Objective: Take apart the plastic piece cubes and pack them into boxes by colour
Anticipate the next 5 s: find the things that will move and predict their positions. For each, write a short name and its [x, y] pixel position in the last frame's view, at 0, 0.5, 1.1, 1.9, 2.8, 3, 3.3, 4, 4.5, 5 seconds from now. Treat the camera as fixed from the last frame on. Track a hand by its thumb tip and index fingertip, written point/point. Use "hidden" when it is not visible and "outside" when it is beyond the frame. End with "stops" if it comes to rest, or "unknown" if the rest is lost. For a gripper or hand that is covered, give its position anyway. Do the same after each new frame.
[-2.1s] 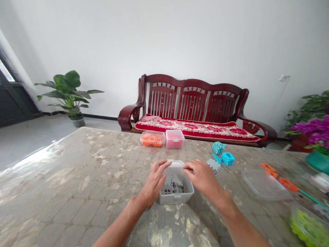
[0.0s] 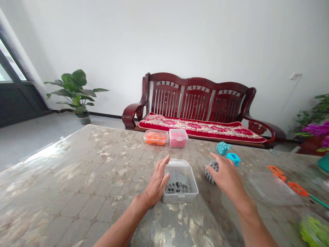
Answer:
grey lattice plastic piece: [214, 166] [218, 166] [182, 178] hidden hidden hidden hidden hidden hidden hidden
grey lattice plastic piece: hidden hidden hidden hidden [213, 167] [215, 168] [214, 168] [184, 173] [183, 180] hidden
right hand: [209, 165]/[210, 155] [219, 168]/[221, 157] [191, 181]/[182, 164] [217, 170]/[217, 160] [209, 168]/[205, 158] [216, 170]/[216, 159] [217, 173]/[216, 161] [190, 183]/[183, 165] [207, 169]/[204, 160] [218, 174]/[216, 164]

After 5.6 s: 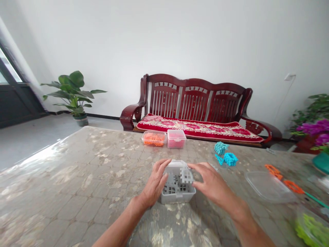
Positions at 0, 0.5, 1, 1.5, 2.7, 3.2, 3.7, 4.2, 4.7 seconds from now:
grey lattice plastic piece: [187, 176] [181, 181] hidden hidden hidden hidden hidden hidden hidden
grey plastic piece: hidden [212, 168] [211, 169] [178, 179] hidden hidden hidden hidden hidden
grey plastic piece: hidden hidden hidden [212, 170] hidden [210, 170] [174, 180] hidden hidden
right hand: [198, 183]/[187, 166] [212, 171]/[209, 162] [214, 172]/[213, 162] [188, 179]/[180, 169] [202, 169]/[199, 163] [209, 172]/[209, 162] [177, 179]/[170, 172] [195, 170]/[192, 165] [210, 173]/[210, 164]

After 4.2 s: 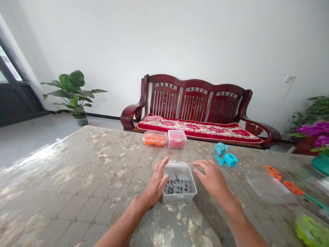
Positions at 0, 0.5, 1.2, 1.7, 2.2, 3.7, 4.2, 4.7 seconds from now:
grey lattice plastic piece: [210, 173] [210, 172] [176, 182] hidden hidden hidden hidden hidden
solid grey plastic piece: hidden hidden [209, 172] [209, 172] [208, 169] [184, 187] hidden hidden
grey lattice plastic piece: hidden hidden hidden hidden hidden [208, 171] [193, 169] hidden
right hand: [196, 170]/[193, 166] [211, 174]/[210, 165] [179, 186]/[171, 176] [209, 171]/[210, 161] [210, 174]/[209, 163] [210, 176]/[210, 167] [197, 174]/[193, 161] [199, 172]/[195, 162]

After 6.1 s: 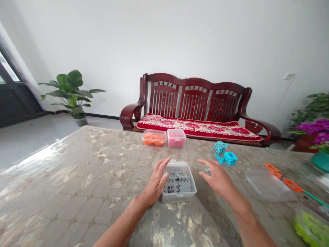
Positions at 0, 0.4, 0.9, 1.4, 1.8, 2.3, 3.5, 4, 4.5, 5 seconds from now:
grey lattice plastic piece: [208, 172] [209, 173] [185, 170] hidden hidden hidden hidden hidden hidden hidden
grey lattice plastic piece: hidden hidden hidden [208, 174] [210, 174] [194, 170] hidden hidden hidden hidden
grey lattice plastic piece: hidden hidden hidden hidden hidden hidden [210, 174] [176, 181] hidden hidden
right hand: [203, 173]/[198, 161] [213, 178]/[211, 168] [191, 177]/[184, 161] [204, 175]/[202, 163] [213, 179]/[212, 169] [200, 176]/[193, 160] [214, 178]/[213, 169] [188, 184]/[177, 172] [209, 181]/[210, 167] [216, 180]/[212, 170]

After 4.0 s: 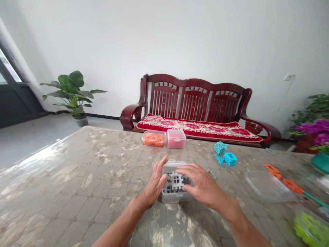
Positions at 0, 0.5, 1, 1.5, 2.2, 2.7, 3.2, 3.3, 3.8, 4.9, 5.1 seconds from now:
clear plastic box with labelled hinged lid: [176, 187] [176, 187] [176, 187] [176, 187] [174, 186] [174, 186] [174, 185] [174, 186] [175, 187] [177, 196] [177, 197]
grey lattice plastic piece: [212, 176] [210, 177] [210, 176] [182, 175] hidden hidden hidden hidden hidden hidden hidden
left hand: [166, 175]/[167, 158] [167, 174]/[169, 159] [167, 174]/[169, 159] [167, 173]/[168, 159] [162, 170]/[162, 157] [164, 165]/[167, 159] [167, 167]/[170, 161] [167, 167]/[170, 161] [167, 167]/[168, 157] [175, 179]/[178, 177] [175, 179]/[179, 174]
right hand: [188, 184]/[177, 172] [209, 181]/[210, 168] [216, 181]/[212, 170] [192, 176]/[184, 164] [183, 184]/[175, 178] [176, 194]/[170, 184] [180, 196]/[172, 186] [181, 196]/[172, 185] [184, 196]/[174, 189] [176, 180]/[175, 167] [176, 180]/[175, 167]

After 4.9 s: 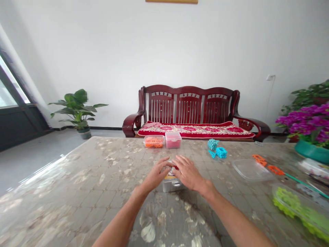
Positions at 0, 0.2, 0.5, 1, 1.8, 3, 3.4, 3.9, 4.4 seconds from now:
clear plastic box with labelled hinged lid: [173, 179] [173, 180] [174, 179] [174, 179] [174, 176] [192, 160] [195, 156] [195, 142] [195, 139]
left hand: [171, 169]/[174, 168] [171, 169]/[175, 165] [172, 170]/[176, 166] [173, 184]/[176, 166] [171, 187]/[174, 166] [188, 168]/[186, 154] [189, 162]/[190, 150] [191, 147]/[191, 138] [189, 144]/[187, 134]
right hand: [172, 170]/[172, 161] [173, 170]/[171, 161] [172, 181]/[172, 161] [174, 184]/[172, 163] [180, 186]/[173, 163] [196, 171]/[197, 161] [204, 168]/[204, 159] [203, 170]/[199, 164] [203, 170]/[198, 164]

